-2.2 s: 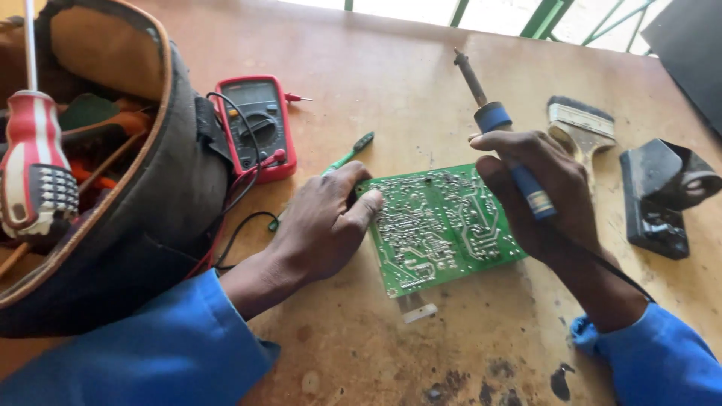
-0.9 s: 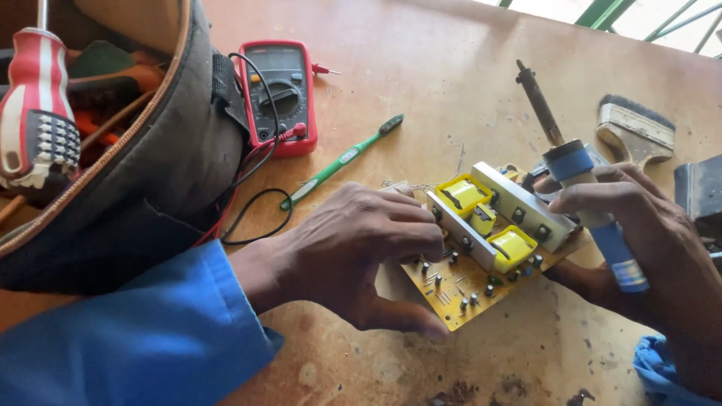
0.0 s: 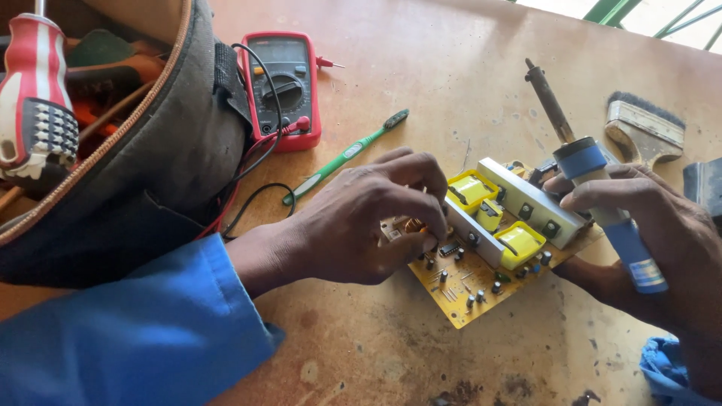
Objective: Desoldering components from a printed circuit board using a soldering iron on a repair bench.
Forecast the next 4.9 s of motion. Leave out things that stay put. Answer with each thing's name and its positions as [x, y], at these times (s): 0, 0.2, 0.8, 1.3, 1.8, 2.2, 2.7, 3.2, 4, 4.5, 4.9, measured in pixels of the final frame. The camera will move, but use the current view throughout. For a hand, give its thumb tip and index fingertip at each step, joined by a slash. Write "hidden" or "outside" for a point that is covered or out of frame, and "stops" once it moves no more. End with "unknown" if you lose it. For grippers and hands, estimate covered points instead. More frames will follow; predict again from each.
green and yellow circuit board: [487, 242] [487, 243] [507, 234] [537, 237] [522, 231] [527, 234] [525, 233] [524, 232] [524, 232] [536, 226] [537, 225]
blue-handled soldering iron: [588, 171] [585, 171] [636, 155] [690, 120] [667, 133] [644, 202] [617, 219] [618, 229] [610, 225] [635, 263] [639, 266]
left hand: [434, 240]/[440, 247] [435, 237]/[443, 248] [410, 273]/[446, 248] [458, 268]/[463, 251] [454, 233]/[432, 243] [457, 238]/[448, 244] [455, 241]/[473, 236] [456, 249]/[458, 240] [453, 244]/[472, 233] [453, 254]/[477, 231] [454, 257]/[474, 233]
right hand: [535, 259]/[573, 200] [534, 260]/[569, 200] [567, 242]/[623, 182] [606, 189]/[660, 148] [680, 160]/[680, 119] [661, 192]/[636, 184] [655, 186]/[617, 202] [603, 240]/[616, 209] [604, 240]/[613, 203] [629, 241]/[631, 233] [634, 251]/[638, 236]

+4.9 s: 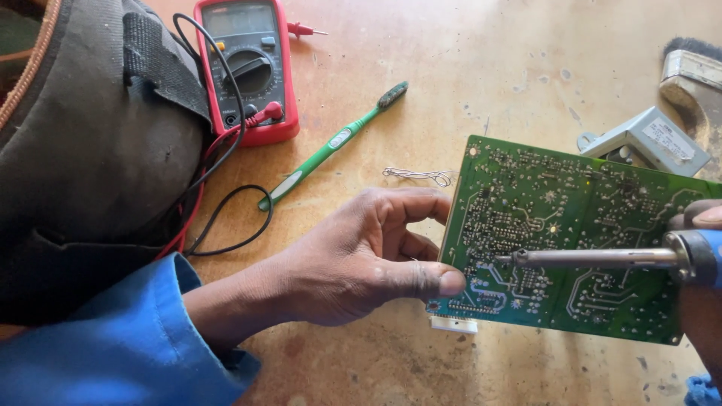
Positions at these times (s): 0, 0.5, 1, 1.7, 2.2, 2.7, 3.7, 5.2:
green and yellow circuit board: [573, 240] [568, 241] [557, 244] [553, 244] [551, 244] stops
blue-handled soldering iron: [694, 257] [684, 251] [676, 250] [678, 229] [679, 228] [683, 224] [674, 218] [665, 211]
left hand: [459, 286]/[487, 244] [458, 284]/[478, 252] [456, 291]/[496, 237] [455, 278]/[492, 240] [453, 276]/[490, 241] [454, 279]/[490, 241] [456, 288]/[492, 242] [451, 268]/[477, 243]
right hand: [688, 239]/[694, 221] [676, 235]/[675, 216] [671, 232]/[670, 216] [699, 226]/[672, 211] [687, 227]/[671, 213] [668, 229]/[674, 206] outside/[689, 214] [707, 181]/[684, 199]

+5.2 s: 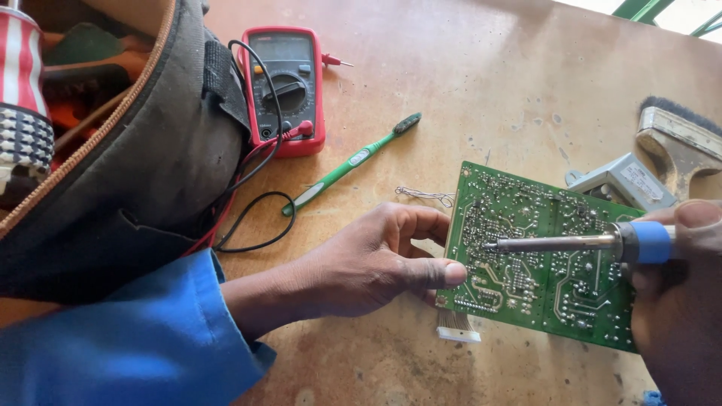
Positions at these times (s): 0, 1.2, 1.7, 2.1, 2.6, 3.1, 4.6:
green and yellow circuit board: [545, 257] [547, 258] [556, 262] [552, 235] [538, 228] [555, 221] [516, 244]
blue-handled soldering iron: [643, 242] [646, 224] outside [718, 162] outside outside [605, 191]
left hand: [462, 274]/[482, 257] [462, 277]/[479, 252] [462, 275]/[474, 249] [457, 257]/[470, 227] [439, 248]/[448, 223] [455, 242]/[454, 222] [429, 237]/[430, 200]
right hand: [678, 218]/[659, 233] outside/[652, 215] [695, 174]/[712, 145] [662, 192]/[698, 155] [639, 210]/outside [680, 211]/outside [565, 306]/[588, 220]

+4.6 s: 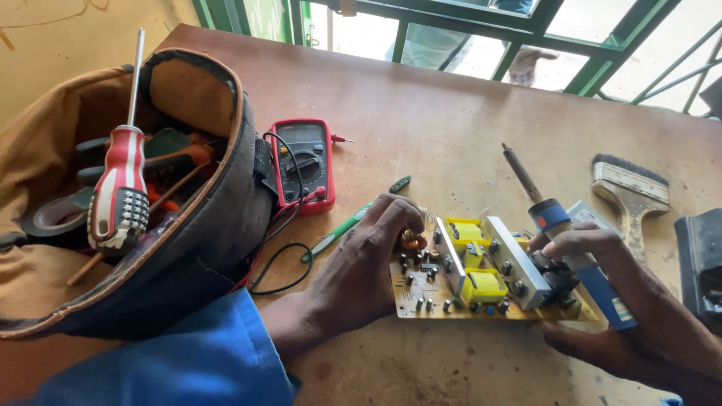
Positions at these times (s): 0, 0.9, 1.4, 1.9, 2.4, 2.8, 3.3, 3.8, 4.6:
green and yellow circuit board: [491, 273] [482, 289] [485, 302] [491, 306] [495, 305] [493, 304] [502, 303] [489, 305] [496, 305]
left hand: [420, 271]/[417, 240] [437, 290]/[440, 281] [410, 303]/[450, 300] [398, 284]/[431, 270] [445, 304]/[450, 305] [439, 309]/[458, 315] [464, 369]/[466, 323] [424, 245]/[438, 246] [466, 345]/[467, 297]
right hand: [542, 327]/[546, 252] [524, 342]/[539, 258] [533, 340]/[543, 270] [543, 327]/[545, 268] [533, 308]/[544, 255] [529, 306]/[539, 255] [522, 303]/[536, 251] [526, 300]/[538, 254] [529, 294]/[541, 252]

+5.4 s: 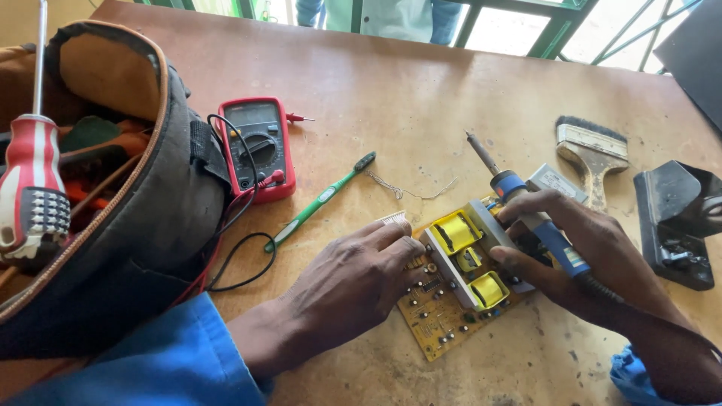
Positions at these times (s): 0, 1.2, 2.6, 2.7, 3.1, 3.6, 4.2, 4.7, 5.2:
green and yellow circuit board: [465, 279] [474, 261] [490, 229] [489, 225] [481, 236] [477, 267] [473, 266] [475, 269] [480, 281]
blue-handled soldering iron: [516, 196] [530, 200] [607, 157] [620, 151] [619, 152] [564, 172] [527, 184] stops
left hand: [427, 271]/[414, 266] [413, 248]/[414, 251] [425, 272]/[444, 229] [421, 263]/[441, 232] [416, 246]/[416, 268] [427, 268]/[453, 253] [425, 266]/[440, 267] [419, 267]/[432, 271] [429, 287]/[365, 304]
right hand: [497, 258]/[509, 222] [516, 291]/[525, 230] [527, 251]/[592, 174] [535, 244]/[605, 171] [541, 221]/[603, 167] [515, 226]/[552, 184] [496, 246]/[515, 202] [496, 249]/[513, 201] [512, 224]/[509, 208]

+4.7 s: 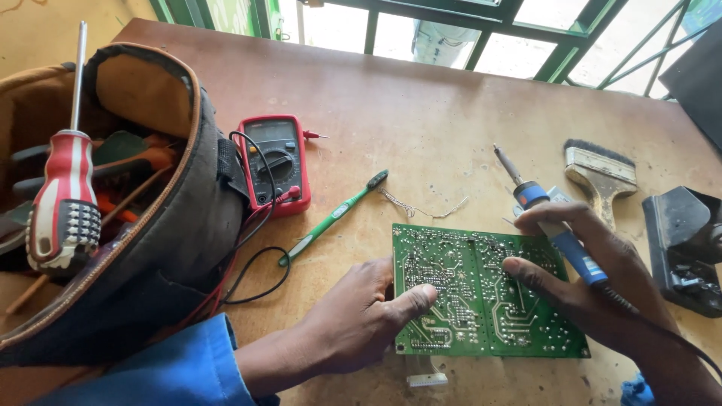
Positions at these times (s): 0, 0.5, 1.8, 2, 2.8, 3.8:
blue-handled soldering iron: [538, 206] [535, 210] [552, 203] [576, 197] [638, 189] [589, 239]
thin solder wire: [417, 211] [417, 211] [417, 211] [417, 211] [445, 213] [354, 211]
left hand: [432, 287]/[444, 291] [441, 307]/[377, 323] [357, 214]/[346, 196] [328, 215]/[345, 202] [438, 217]/[442, 198] [443, 249]/[422, 255]
right hand: [507, 270]/[524, 224] [523, 247]/[520, 231] [535, 234]/[532, 219] [572, 220]/[565, 208] [667, 161]/[650, 175] [637, 227]/[607, 227]

